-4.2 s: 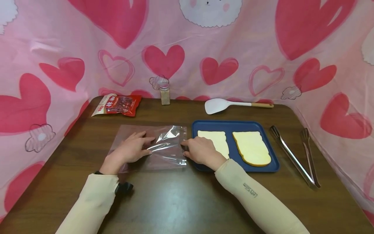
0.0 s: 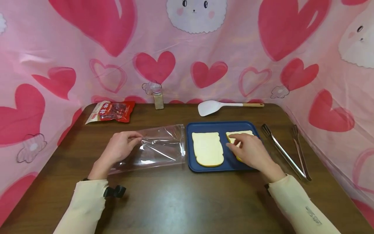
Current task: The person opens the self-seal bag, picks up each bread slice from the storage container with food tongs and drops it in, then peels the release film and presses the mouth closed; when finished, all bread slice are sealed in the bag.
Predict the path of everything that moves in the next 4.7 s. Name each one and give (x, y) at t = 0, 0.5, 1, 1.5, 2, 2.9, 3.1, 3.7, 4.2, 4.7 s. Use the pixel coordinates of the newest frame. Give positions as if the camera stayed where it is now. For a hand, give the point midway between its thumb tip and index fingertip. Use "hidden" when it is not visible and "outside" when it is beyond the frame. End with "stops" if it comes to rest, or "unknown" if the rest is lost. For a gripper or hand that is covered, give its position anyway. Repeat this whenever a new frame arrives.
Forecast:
left hand: (140, 140) (141, 141) (147, 148) (146, 151) (142, 144) (142, 145) (144, 146) (145, 147) (144, 145) (140, 140)
right hand: (228, 142) (175, 153) (174, 157) stops

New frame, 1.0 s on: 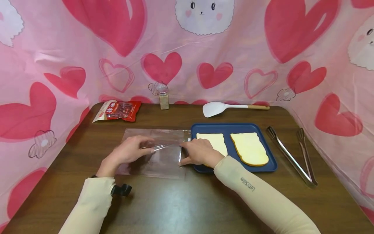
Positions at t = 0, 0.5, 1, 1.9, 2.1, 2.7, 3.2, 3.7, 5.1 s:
left hand: (152, 147) (151, 150) (147, 143) (148, 144) (149, 145) (150, 146) (150, 144) (146, 140) (146, 140)
right hand: (179, 157) (178, 157) (178, 157) (179, 156) (179, 156) (179, 156) (179, 156) (179, 157) (280, 141)

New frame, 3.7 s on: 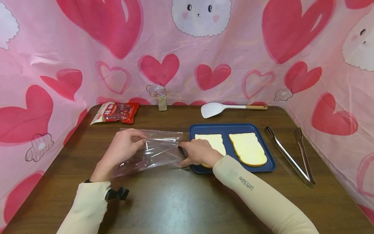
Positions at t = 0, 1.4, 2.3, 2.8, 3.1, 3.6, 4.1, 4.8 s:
metal food tongs: (295, 157) (295, 157) (295, 146) (246, 169) (230, 175) (231, 175) (232, 173) (233, 172)
right hand: (178, 158) (278, 141) (298, 153) (249, 170) (235, 178) (234, 179) (235, 177) (236, 174)

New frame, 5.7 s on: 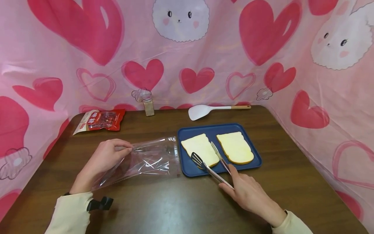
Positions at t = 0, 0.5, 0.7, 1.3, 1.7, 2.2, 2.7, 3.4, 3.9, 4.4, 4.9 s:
metal food tongs: (221, 173) (218, 172) (219, 166) (216, 161) (215, 158) (214, 155) (212, 154) (209, 155) (200, 154) (184, 154) (171, 154)
slice of white bread: (200, 150) (196, 147) (192, 145) (185, 152) (184, 154) (181, 153) (180, 155) (176, 157) (166, 155) (151, 157) (141, 157)
left hand: (131, 151) (130, 149) (130, 148) (130, 147) (130, 146) (130, 145) (130, 145) (133, 146) (136, 147) stops
right hand: (224, 179) (224, 178) (224, 174) (224, 166) (223, 162) (221, 159) (219, 157) (215, 156) (205, 156) (190, 156) (177, 154)

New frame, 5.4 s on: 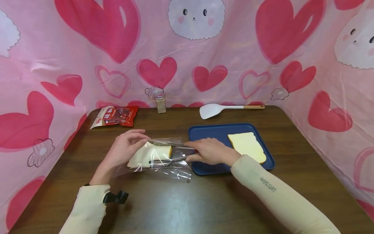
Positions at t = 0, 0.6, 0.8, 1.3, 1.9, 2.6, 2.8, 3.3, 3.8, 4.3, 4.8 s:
clear plastic self-seal bag: (153, 159) (154, 158) (154, 159) (153, 156) (155, 156) (154, 159) (154, 159) (153, 152) stops
metal food tongs: (179, 155) (174, 154) (174, 155) (176, 153) (173, 153) (171, 156) (172, 156) (178, 151) (208, 149) (264, 153) (275, 166)
right hand: (185, 154) (182, 155) (181, 155) (183, 154) (179, 154) (177, 154) (177, 153) (185, 150) (213, 149) (268, 157) (282, 171)

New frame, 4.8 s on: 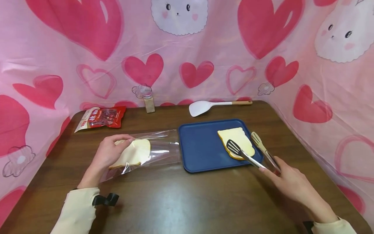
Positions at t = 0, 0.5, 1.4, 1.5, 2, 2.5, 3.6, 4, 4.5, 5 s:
metal food tongs: (262, 160) (256, 166) (257, 166) (257, 166) (258, 167) (252, 165) (216, 154) (214, 155) (213, 152) (210, 148)
slice of white bread: (237, 143) (237, 143) (237, 143) (237, 143) (238, 144) (230, 139) (186, 143) (183, 148) (180, 148) (177, 147)
right hand: (268, 165) (264, 169) (262, 172) (262, 172) (261, 174) (257, 173) (225, 160) (222, 160) (220, 156) (218, 151)

